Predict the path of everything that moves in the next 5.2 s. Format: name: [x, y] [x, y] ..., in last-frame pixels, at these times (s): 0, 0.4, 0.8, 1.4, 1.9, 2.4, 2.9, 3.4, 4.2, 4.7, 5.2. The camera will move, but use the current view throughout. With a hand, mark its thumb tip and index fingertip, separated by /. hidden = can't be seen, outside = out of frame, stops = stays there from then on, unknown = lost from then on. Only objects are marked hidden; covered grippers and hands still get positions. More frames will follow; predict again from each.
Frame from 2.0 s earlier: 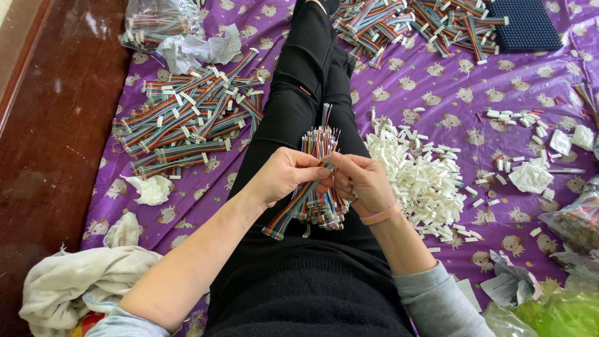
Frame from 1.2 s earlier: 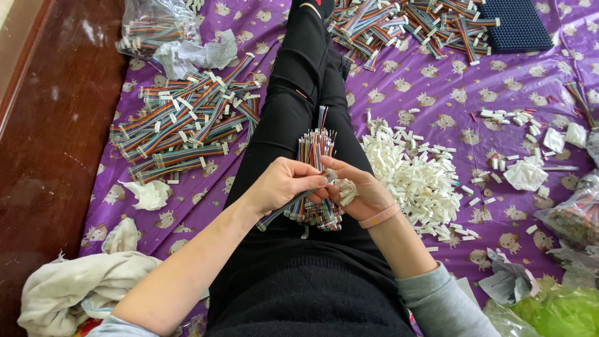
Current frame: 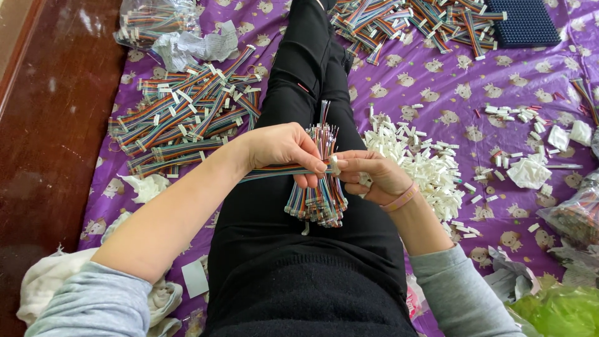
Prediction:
rainbow ribbon cable: [284, 170] [282, 170] [280, 172] [278, 178] [278, 183] [280, 183] [285, 174] [292, 161] [292, 161] [288, 162] [233, 124]
left hand: [323, 174]/[324, 175] [321, 175]/[321, 175] [319, 179]/[320, 178] [317, 182]/[318, 181] [318, 182]/[318, 182] [316, 177]/[318, 182] [321, 172]/[317, 182] [319, 169]/[309, 170] [321, 171]/[316, 168] [319, 169]/[317, 175] [272, 137]/[266, 132]
right hand: [340, 165]/[330, 158] [337, 166]/[329, 160] [333, 171]/[327, 164] [331, 172]/[326, 167] [326, 173]/[325, 167] [328, 176]/[327, 170] [329, 171]/[326, 166] [336, 165]/[334, 161] [333, 163]/[330, 159] [329, 161]/[329, 157] [351, 143]/[344, 148]

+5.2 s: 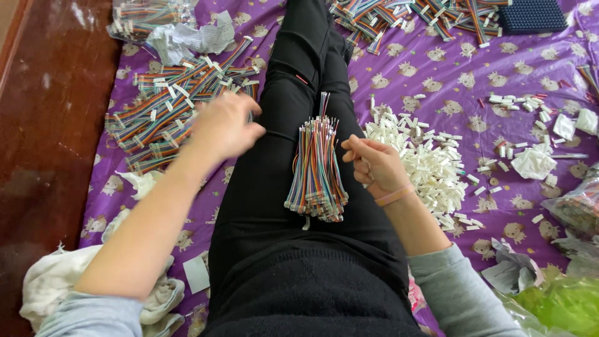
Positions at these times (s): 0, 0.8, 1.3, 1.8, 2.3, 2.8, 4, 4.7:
rainbow ribbon cable: hidden [322, 149] [322, 116] [308, 96] [312, 112] [306, 162] [290, 157] [291, 164]
handful of white connector housings: [368, 170] hidden hidden hidden hidden hidden [342, 151] [343, 161]
left hand: [269, 130]/[262, 125] [315, 160]/[311, 169] [308, 117]/[332, 142] [330, 111]/[337, 113] [312, 70]/[318, 72] [339, 138]/[338, 135] [324, 133]/[323, 137] [327, 152]/[326, 153]
right hand: [350, 136]/[343, 141] [330, 150]/[325, 175] [352, 160]/[359, 180] [326, 147]/[325, 148] [327, 153]/[326, 157] [338, 111]/[332, 118] [347, 132]/[334, 128] [329, 153]/[320, 141]

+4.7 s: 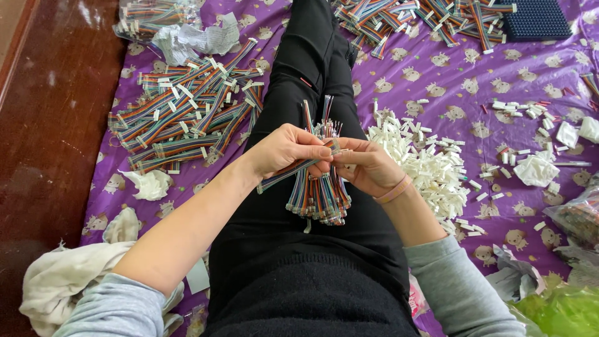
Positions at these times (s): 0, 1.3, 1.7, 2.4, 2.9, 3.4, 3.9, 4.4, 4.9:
rainbow ribbon cable: [296, 167] [286, 164] [286, 164] [285, 165] [285, 168] [284, 172] [283, 173] [286, 162] [292, 148]
white plastic connector housing: [337, 150] [335, 151] [333, 155] [332, 159] [333, 158] [331, 161] [331, 159] [329, 159] [340, 151]
handful of white connector housings: [348, 165] [360, 169] [362, 171] [363, 157] [362, 157] [359, 157] [360, 158] [356, 159] [364, 153]
left hand: [332, 156]/[332, 157] [324, 163]/[323, 162] [323, 168]/[322, 167] [321, 169]/[320, 167] [323, 172]/[321, 170] [322, 173]/[322, 171] [322, 168]/[322, 173] [324, 158]/[320, 164] [323, 157]/[312, 157]
right hand: [334, 156]/[325, 144] [339, 157]/[336, 150] [336, 161]/[332, 152] [333, 160]/[330, 152] [335, 160]/[333, 155] [331, 162]/[331, 158] [330, 162]/[332, 156] [329, 158]/[329, 155] [338, 153]/[337, 151]

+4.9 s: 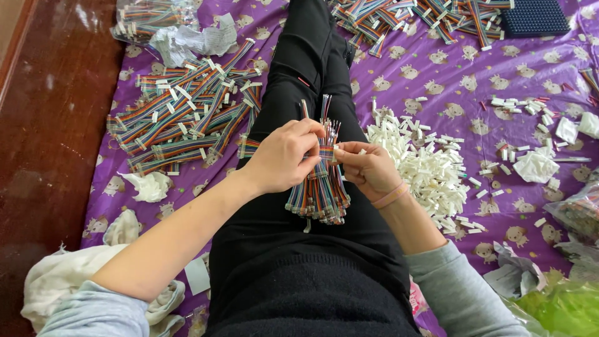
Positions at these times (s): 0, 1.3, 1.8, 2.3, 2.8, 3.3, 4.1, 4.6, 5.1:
rainbow ribbon cable: hidden [317, 120] [319, 120] [308, 132] [304, 185] [301, 189] stops
white plastic connector housing: [336, 152] [253, 105] stops
left hand: [319, 158]/[309, 159] [328, 153]/[323, 163] [333, 158]/[341, 158] [305, 104]/[312, 109] [338, 158]/[338, 157] [333, 160]/[334, 159] [333, 161]/[333, 162] stops
right hand: [335, 154]/[333, 152] [325, 166]/[324, 171] [323, 173]/[325, 177] [318, 178]/[319, 184] [338, 133]/[334, 136] [338, 140]/[330, 144] [333, 150]/[333, 147] [330, 147]/[330, 145] [334, 146]/[328, 144]

